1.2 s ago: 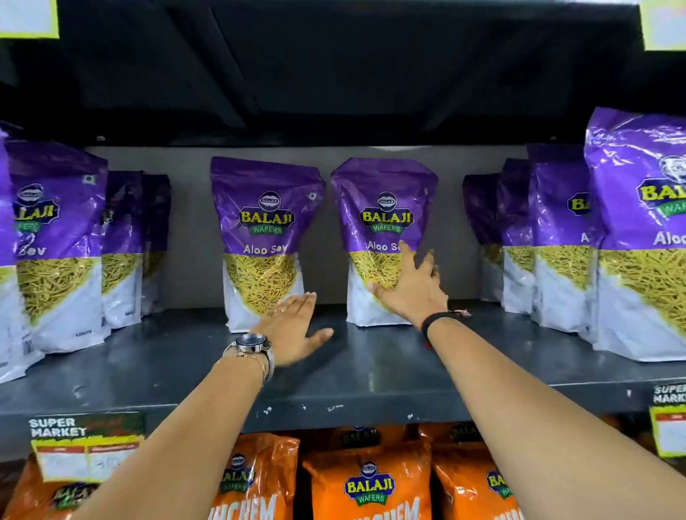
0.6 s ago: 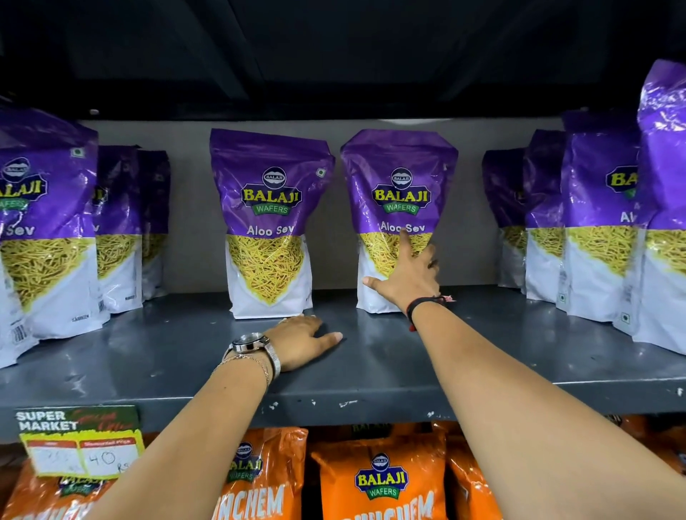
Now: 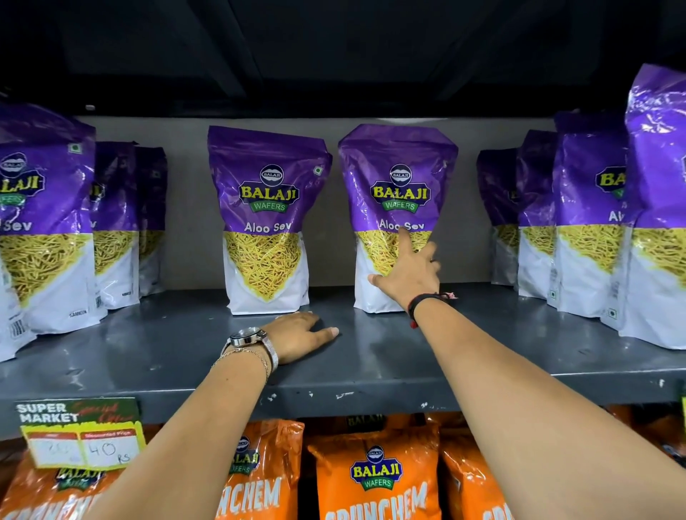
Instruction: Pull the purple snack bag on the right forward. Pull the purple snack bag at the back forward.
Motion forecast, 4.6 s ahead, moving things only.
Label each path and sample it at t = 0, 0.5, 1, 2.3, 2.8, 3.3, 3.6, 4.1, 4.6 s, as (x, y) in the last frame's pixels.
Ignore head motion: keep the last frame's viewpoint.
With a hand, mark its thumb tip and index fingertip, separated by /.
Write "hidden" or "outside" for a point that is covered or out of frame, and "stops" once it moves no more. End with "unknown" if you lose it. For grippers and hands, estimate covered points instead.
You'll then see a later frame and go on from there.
purple Aloo Sev snack bag: (396, 220) (407, 219) (423, 219) (442, 219) stops
purple Aloo Sev snack bag: (267, 221) (267, 221) (267, 221) (267, 221) (267, 221) (263, 221) (263, 220) (256, 220) (240, 221)
left hand: (338, 327)/(320, 315) (338, 327)/(320, 313) (338, 328)/(320, 314) (335, 329)/(319, 324) (184, 328)/(182, 312) (182, 332)/(179, 334) (182, 331)/(180, 327) (182, 331)/(181, 324) (183, 331)/(181, 319)
right hand: (372, 276)/(403, 228) (381, 283)/(416, 227) (388, 293)/(431, 228) (413, 255)/(485, 185) (228, 257)/(255, 205) (232, 274)/(270, 223) (232, 272)/(267, 223) (221, 279)/(260, 223) (199, 291)/(246, 221)

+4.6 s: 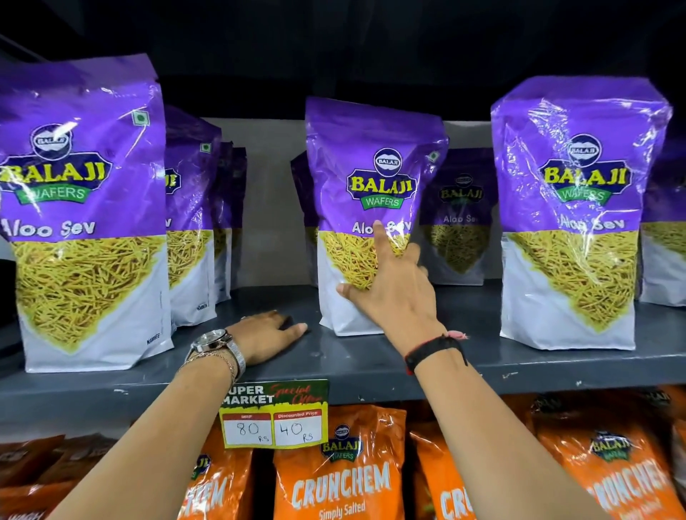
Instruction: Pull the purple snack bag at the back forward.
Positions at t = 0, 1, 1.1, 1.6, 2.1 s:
left hand: (308, 322)/(290, 312) (307, 323)/(291, 330) stops
right hand: (338, 283)/(377, 218) (333, 303)/(389, 216) (332, 306)/(388, 216) (328, 315)/(396, 209) (332, 305)/(375, 223)

